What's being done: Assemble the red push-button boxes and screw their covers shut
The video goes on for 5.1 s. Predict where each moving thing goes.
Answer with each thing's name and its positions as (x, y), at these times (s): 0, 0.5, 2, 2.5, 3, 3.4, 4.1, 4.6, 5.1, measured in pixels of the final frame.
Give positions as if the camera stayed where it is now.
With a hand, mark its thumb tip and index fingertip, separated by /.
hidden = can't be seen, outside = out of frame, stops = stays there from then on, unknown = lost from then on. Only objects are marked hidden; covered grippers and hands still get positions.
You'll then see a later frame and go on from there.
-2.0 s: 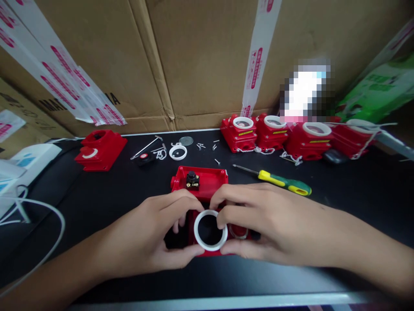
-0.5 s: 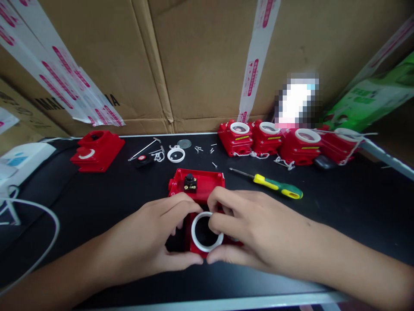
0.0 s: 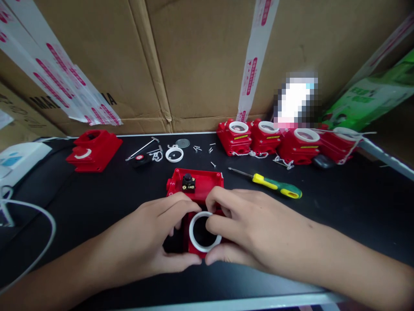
left hand: (196, 253)/(203, 223) (193, 256)/(198, 227) (194, 250)/(196, 224) (191, 247)/(197, 221) (192, 244)/(196, 218) (193, 245)/(195, 221) (192, 247)/(196, 220) (191, 242)/(192, 224) (197, 249)/(195, 213)
right hand: (202, 259)/(209, 231) (222, 243)/(216, 242) (216, 239)/(221, 248) (202, 255)/(194, 214) (208, 248)/(198, 228) (204, 248)/(194, 220) (200, 256)/(203, 213) (200, 247)/(202, 225) (207, 253)/(196, 217)

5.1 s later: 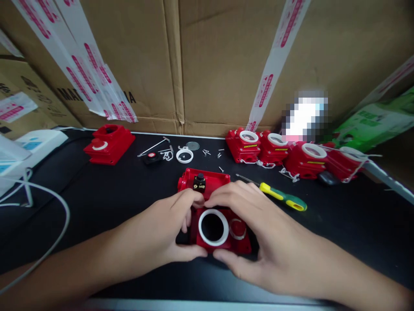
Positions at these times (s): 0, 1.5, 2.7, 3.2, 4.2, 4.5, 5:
left hand: (202, 248)/(202, 214) (204, 243)/(203, 220) (206, 248)/(207, 219) (206, 247)/(207, 220) (207, 246)/(204, 220) (207, 253)/(206, 224) (210, 259)/(188, 228)
right hand: (216, 251)/(208, 216) (214, 247)/(221, 217) (222, 251)/(211, 225) (212, 257)/(222, 219) (210, 252)/(217, 218) (222, 255)/(218, 224) (210, 265)/(223, 225)

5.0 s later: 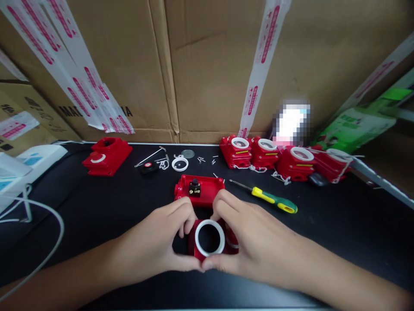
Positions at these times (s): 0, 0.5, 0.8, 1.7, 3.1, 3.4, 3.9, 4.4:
red box cover with button: (223, 242) (225, 253) (224, 246) (222, 243) (218, 239) (218, 240) (219, 239) (212, 237)
white plastic ring: (210, 238) (213, 250) (212, 243) (209, 240) (212, 233) (213, 236) (212, 234) (204, 230)
left hand: (206, 266)/(183, 235) (209, 292)/(184, 244) (209, 282)/(183, 240) (202, 269)/(194, 239) (203, 260)/(206, 216) (205, 265)/(204, 217) (204, 257)/(202, 221) (185, 254)/(205, 218)
right hand: (204, 271)/(216, 231) (222, 283)/(221, 241) (210, 276)/(218, 235) (207, 266)/(218, 234) (208, 249)/(202, 214) (207, 254)/(207, 220) (211, 248)/(207, 226) (215, 267)/(206, 224)

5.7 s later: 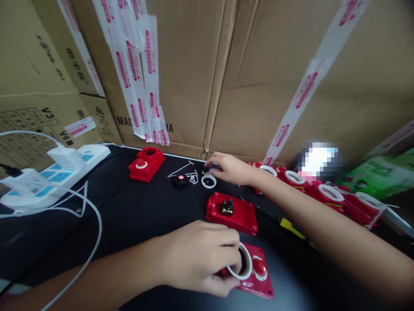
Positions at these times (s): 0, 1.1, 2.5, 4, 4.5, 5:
red box cover with button: (247, 271) (240, 263) stops
red box base: (232, 213) (232, 213) (232, 213) (228, 217) (228, 217) (231, 223)
black square piece with red sticker: (180, 180) (189, 167) (229, 203) (233, 212) stops
clear round disc: hidden hidden hidden (235, 165) (255, 192) (252, 200)
left hand: (236, 277)/(233, 272) (196, 168)/(184, 156) (217, 222)/(223, 193) (216, 213)/(218, 187) (210, 223)/(222, 193) (219, 229)/(222, 199)
right hand: (209, 171)/(204, 168) (194, 167)/(198, 175) (238, 205)/(237, 206) (234, 172)/(232, 164) (259, 203)/(259, 194) (253, 217)/(254, 206)

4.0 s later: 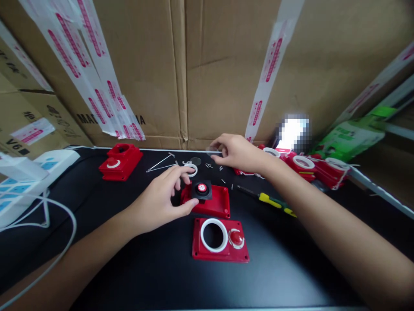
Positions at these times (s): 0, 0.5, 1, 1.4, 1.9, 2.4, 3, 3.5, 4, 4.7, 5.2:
red box cover with button: (221, 241) (221, 241) (221, 241) (221, 241) (221, 241) (221, 241) (221, 241) (221, 241) (223, 243) (224, 233) (219, 198)
white plastic ring: (213, 235) (213, 235) (213, 235) (213, 235) (213, 235) (213, 235) (213, 235) (213, 235) (216, 238) (218, 229) (212, 191)
red box base: (207, 201) (208, 202) (210, 206) (209, 205) (210, 203) (215, 205) (215, 205) (215, 205) (215, 205) (215, 205) (218, 212)
black square piece: hidden hidden hidden hidden hidden (172, 183) (165, 180) (168, 191) (173, 192) hidden hidden
clear round disc: (214, 149) (231, 173) (225, 182) (208, 192) stops
left hand: (195, 200)/(195, 174) (191, 210)/(200, 179) (199, 215)/(201, 186) (203, 206)/(201, 186) (202, 208)/(201, 187) (163, 171)/(166, 169) (173, 183)/(170, 181) (168, 186)/(168, 183) (198, 250)/(201, 234) (202, 278)/(194, 217) (200, 211)/(198, 176)
right hand: (213, 157)/(211, 150) (233, 183)/(233, 174) (226, 197)/(224, 186) (217, 202)/(210, 196) (217, 205)/(211, 195) (246, 181)/(235, 174) (250, 186)/(235, 172) (237, 215)/(254, 226) (242, 248)/(249, 242) (241, 238)/(257, 234) (233, 199)/(236, 196)

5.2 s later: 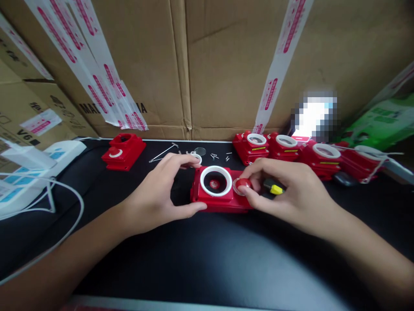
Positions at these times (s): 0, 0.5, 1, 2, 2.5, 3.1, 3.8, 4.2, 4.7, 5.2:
red box cover with button: (223, 188) (221, 189) (222, 188) (219, 191) (218, 192) (212, 194) stops
white plastic ring: (215, 181) (213, 183) (214, 182) (212, 182) (211, 184) (204, 186) stops
red box base: (222, 204) (220, 205) (220, 204) (218, 205) (216, 207) (210, 211) stops
black square piece with red sticker: (215, 184) (215, 184) (216, 184) (213, 185) (212, 186) (206, 188) stops
clear round disc: (215, 182) (215, 182) (215, 183) (213, 184) (212, 185) (205, 187) stops
small silver screw: hidden hidden hidden hidden hidden (246, 176) (238, 183) stops
yellow and green screwdriver: (276, 189) (276, 189) (276, 189) (276, 189) (276, 189) (276, 189) (276, 189) (276, 189) (290, 186) (334, 142)
left hand: (202, 202)/(199, 164) (204, 204)/(205, 171) (204, 206)/(204, 169) (201, 214)/(198, 164) (200, 212)/(199, 165) (201, 213)/(202, 172) (203, 211)/(204, 179) (202, 214)/(204, 178) (201, 215)/(203, 175) (202, 218)/(203, 176)
right hand: (239, 189)/(243, 187) (234, 187)/(234, 188) (241, 190)/(237, 182) (257, 203)/(238, 172) (243, 181)/(237, 183) (246, 177)/(246, 176) (241, 185)/(238, 184) (271, 166)/(270, 166) (299, 194)/(289, 184) (294, 144)/(308, 136)

